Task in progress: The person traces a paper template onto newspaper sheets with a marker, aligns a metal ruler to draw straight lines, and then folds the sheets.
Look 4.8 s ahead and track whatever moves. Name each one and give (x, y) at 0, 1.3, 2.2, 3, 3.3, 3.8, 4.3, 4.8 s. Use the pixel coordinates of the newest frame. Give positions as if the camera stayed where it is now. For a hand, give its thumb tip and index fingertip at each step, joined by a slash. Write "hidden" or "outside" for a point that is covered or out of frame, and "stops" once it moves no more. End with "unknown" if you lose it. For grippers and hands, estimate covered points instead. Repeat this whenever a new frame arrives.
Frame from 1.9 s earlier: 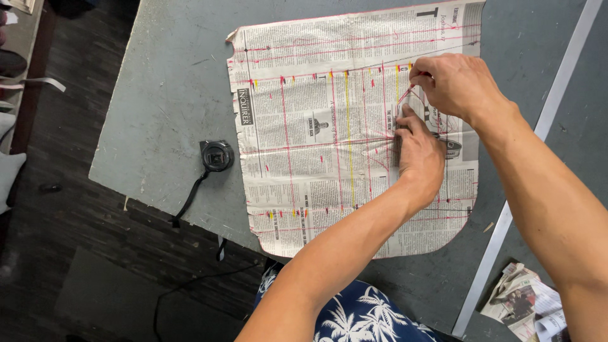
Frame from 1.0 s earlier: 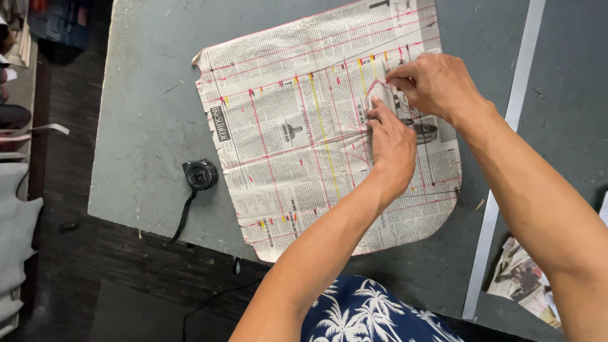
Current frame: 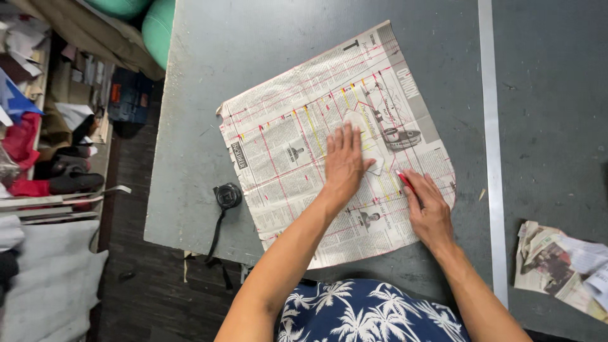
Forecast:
red marking pencil: (405, 181) (408, 190) (410, 195) stops
small pointed paper template: (365, 139) (320, 173) (328, 169) (348, 179) (349, 169) stops
left hand: (375, 161)/(355, 126) (332, 190)/(324, 164) (343, 181)/(334, 155) (348, 197)/(347, 168) (352, 184)/(347, 157) (350, 182)/(349, 156) (347, 183)/(347, 155) (349, 183)/(348, 151)
right hand: (405, 187)/(406, 168) (409, 199)/(411, 180) (411, 201)/(412, 183) stops

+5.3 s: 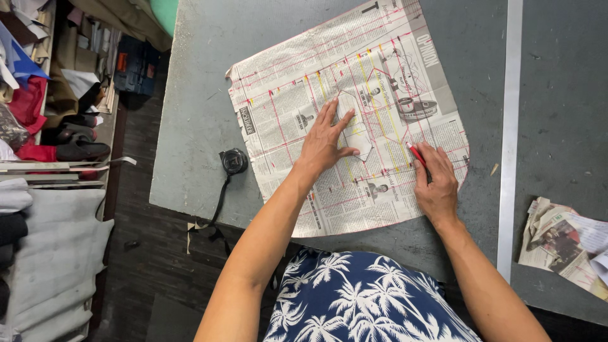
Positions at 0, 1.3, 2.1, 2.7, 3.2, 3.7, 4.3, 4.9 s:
red marking pencil: (418, 156) (417, 155) (417, 155) (417, 155) (417, 155) (418, 154) (367, 119) (370, 123)
left hand: (357, 157)/(354, 110) (356, 152)/(345, 103) (354, 154)/(340, 102) stops

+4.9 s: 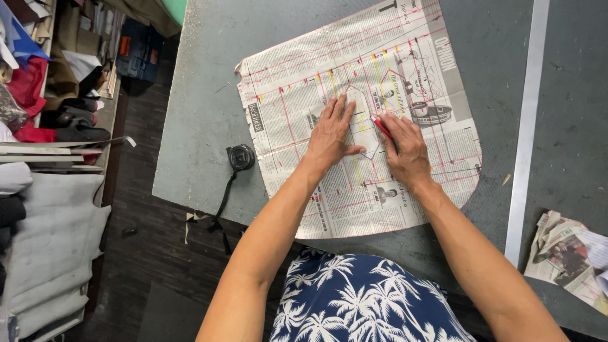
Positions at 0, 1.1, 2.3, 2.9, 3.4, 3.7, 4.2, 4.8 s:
red marking pencil: (383, 128) (349, 69) (364, 113) (361, 154) (331, 168) (313, 170) (317, 172) (374, 185)
small pointed paper template: (362, 124) (365, 119) (365, 119) (365, 121) (357, 123) (351, 125) (295, 117) (352, 64)
newspaper pattern with red and yellow lines: (359, 123) (359, 123) (359, 123) (359, 123) (359, 123) (359, 123) (359, 123) (332, 115)
left hand: (362, 154)/(352, 100) (363, 145)/(350, 92) (361, 147)/(349, 94) (359, 152)/(346, 100) (348, 152)/(332, 101) (339, 152)/(325, 99) (282, 136)/(266, 93) (294, 157)/(285, 124)
right hand: (382, 136)/(381, 115) (362, 75)/(354, 70) (383, 122)/(372, 114) (377, 160)/(371, 145) (352, 177)/(351, 163) (337, 179)/(338, 163) (343, 200)/(343, 178) (389, 200)/(392, 182)

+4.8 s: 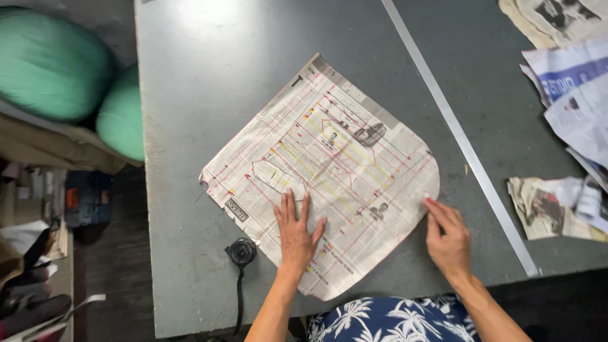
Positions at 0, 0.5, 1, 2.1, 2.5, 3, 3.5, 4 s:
red marking pencil: (430, 203) outside outside outside stops
small pointed paper template: (279, 180) (279, 180) (279, 180) (353, 123) (486, 179) (513, 205) (511, 199) (494, 202)
newspaper pattern with red and yellow lines: (321, 177) (342, 102) (289, 113) stops
left hand: (324, 220)/(305, 194) (449, 148)/(426, 128) (507, 174)/(504, 154) (367, 130)/(351, 108) (478, 176)/(465, 169) (528, 187)/(525, 184) (533, 174)/(523, 169) (523, 180)/(508, 175)
right hand: (430, 218)/(425, 201) (576, 164)/(575, 152) (580, 127)/(574, 111) (557, 197)/(544, 184) (550, 197)/(537, 179) (544, 205)/(537, 203) (549, 203)/(538, 203) (536, 204)/(524, 205)

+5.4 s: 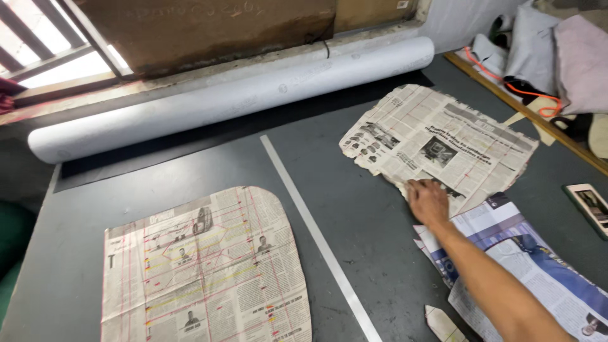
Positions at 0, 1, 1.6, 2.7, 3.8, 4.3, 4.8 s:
ragged black-and-white newspaper sheet: (439, 147) (250, 314) (194, 315) (189, 298) (178, 299) stops
colorful newspaper sheet with SALE ad: hidden (447, 217) (447, 217) (363, 267) outside outside outside
left hand: (251, 323)/(235, 307) outside outside outside outside outside outside
right hand: (406, 183)/(408, 178) outside outside/(283, 314) (339, 332)/(333, 324) outside outside outside

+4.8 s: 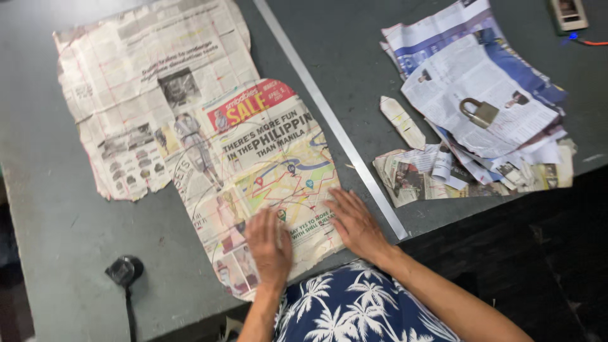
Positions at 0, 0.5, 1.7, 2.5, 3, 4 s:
brass padlock: (480, 113) (480, 113) (480, 113) (480, 113) (481, 117) outside
left hand: (285, 226)/(275, 210) (272, 230)/(259, 209) (276, 203)/(263, 180) (254, 178)/(239, 155) (415, 173)/(411, 155) (417, 170)/(399, 151)
right hand: (332, 221)/(325, 201) (310, 235)/(303, 211) (294, 234)/(287, 205) (461, 175)/(464, 162) (491, 118)/(498, 92) (590, 121)/(602, 95)

